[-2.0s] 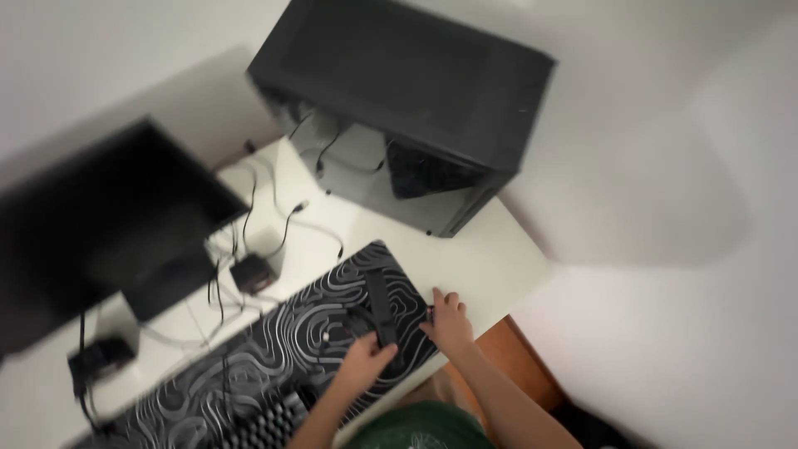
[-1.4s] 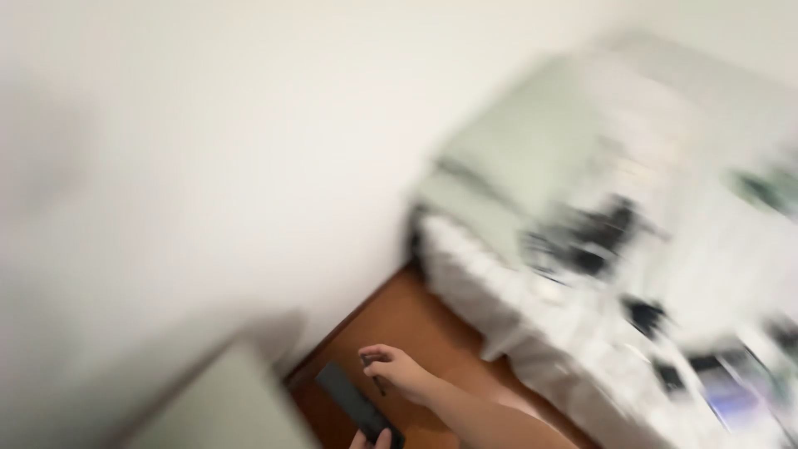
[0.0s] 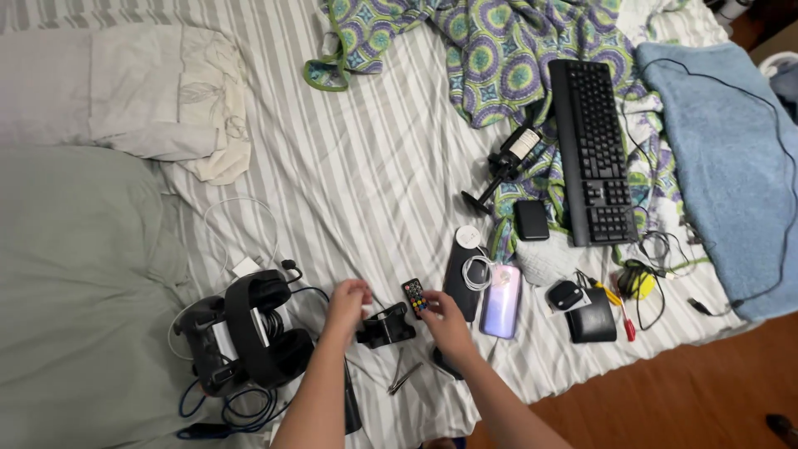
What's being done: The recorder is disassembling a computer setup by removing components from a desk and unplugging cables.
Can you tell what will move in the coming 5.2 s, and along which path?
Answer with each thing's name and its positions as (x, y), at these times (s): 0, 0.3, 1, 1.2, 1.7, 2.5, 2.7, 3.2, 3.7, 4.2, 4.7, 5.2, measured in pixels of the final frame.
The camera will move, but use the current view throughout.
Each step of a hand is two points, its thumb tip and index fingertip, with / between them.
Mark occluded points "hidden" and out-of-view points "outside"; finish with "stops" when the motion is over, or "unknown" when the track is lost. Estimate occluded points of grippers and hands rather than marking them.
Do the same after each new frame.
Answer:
left hand: (359, 291)/(365, 286) (375, 280)/(379, 271) unknown
right hand: (424, 312)/(424, 294) (428, 312)/(425, 300) outside outside outside outside outside outside outside outside outside outside

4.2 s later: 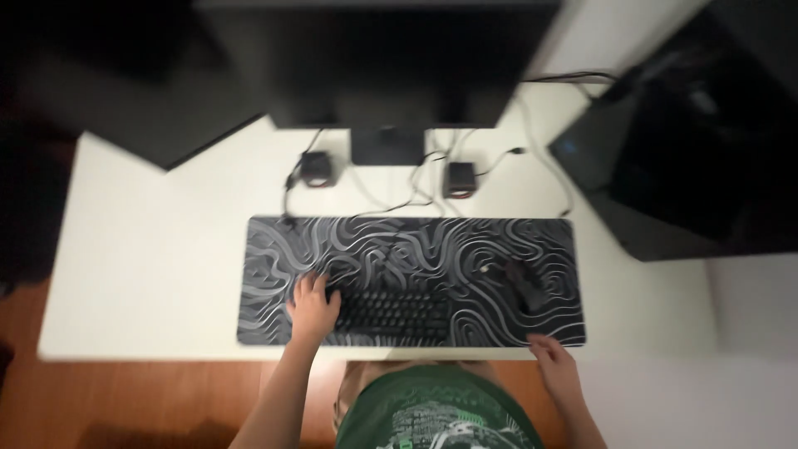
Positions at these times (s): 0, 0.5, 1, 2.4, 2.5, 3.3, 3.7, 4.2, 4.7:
compact black keyboard: (384, 313) (383, 321) (384, 324) (373, 332) (374, 331) (377, 324) (373, 324) (376, 332) (375, 330)
left hand: (339, 297)/(330, 279) (326, 309)/(317, 295) (324, 298)/(327, 300) (293, 306)/(323, 310) (295, 306)/(325, 309) (305, 287)/(333, 293) (306, 288)/(333, 295) (310, 291)/(335, 300) (307, 293)/(333, 302)
right hand: (535, 348)/(530, 340) (445, 317)/(455, 293) (392, 301)/(390, 296) (376, 289)/(380, 291) (374, 299)/(380, 301) (379, 289)/(386, 292) stops

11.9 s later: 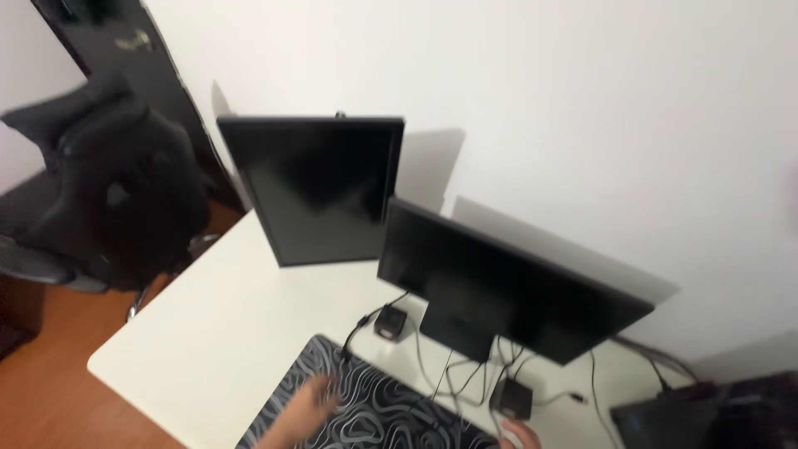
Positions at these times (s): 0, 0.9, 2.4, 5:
small black cube speaker: (390, 323) (382, 326) outside hidden
black keyboard USB cable: hidden (423, 404) outside outside
left hand: (339, 401)/(337, 381) (370, 346)/(388, 310) outside/(236, 433) (664, 365)/(654, 379)

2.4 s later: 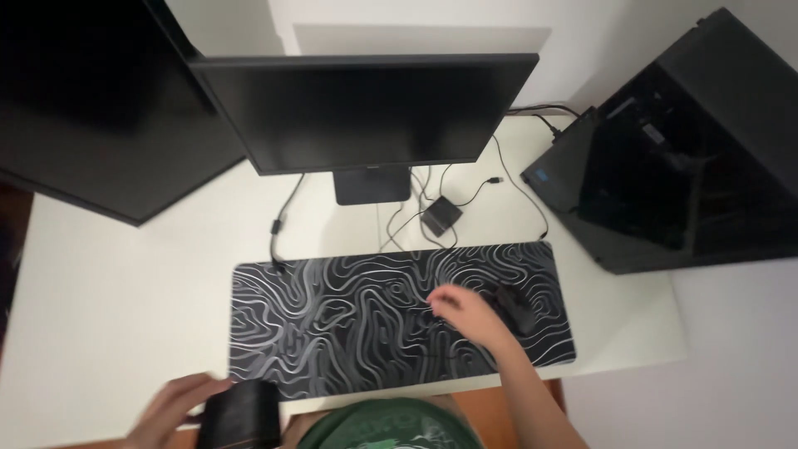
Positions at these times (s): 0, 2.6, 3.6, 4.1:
black keyboard USB cable: (431, 274) outside (660, 46) (648, 113)
left hand: (218, 438)/(223, 381) (572, 92)/(566, 111) (650, 110)/(660, 40) (501, 223)/(501, 147)

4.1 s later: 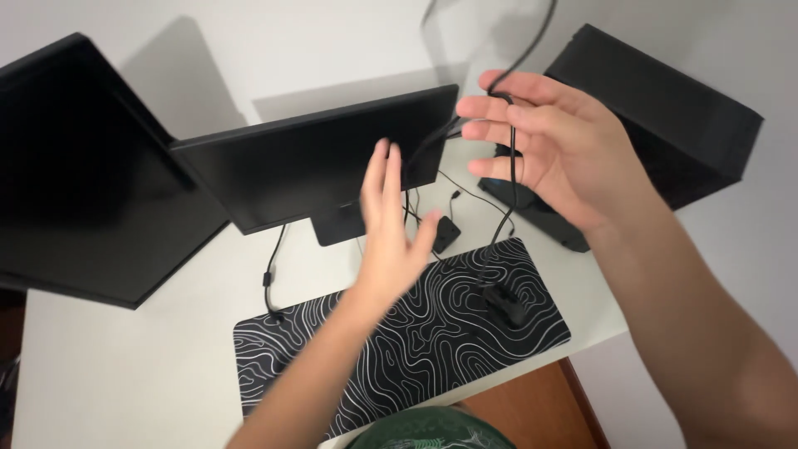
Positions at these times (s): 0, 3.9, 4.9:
black keyboard USB cable: (509, 112) hidden outside
left hand: (431, 215)/(412, 158) outside outside

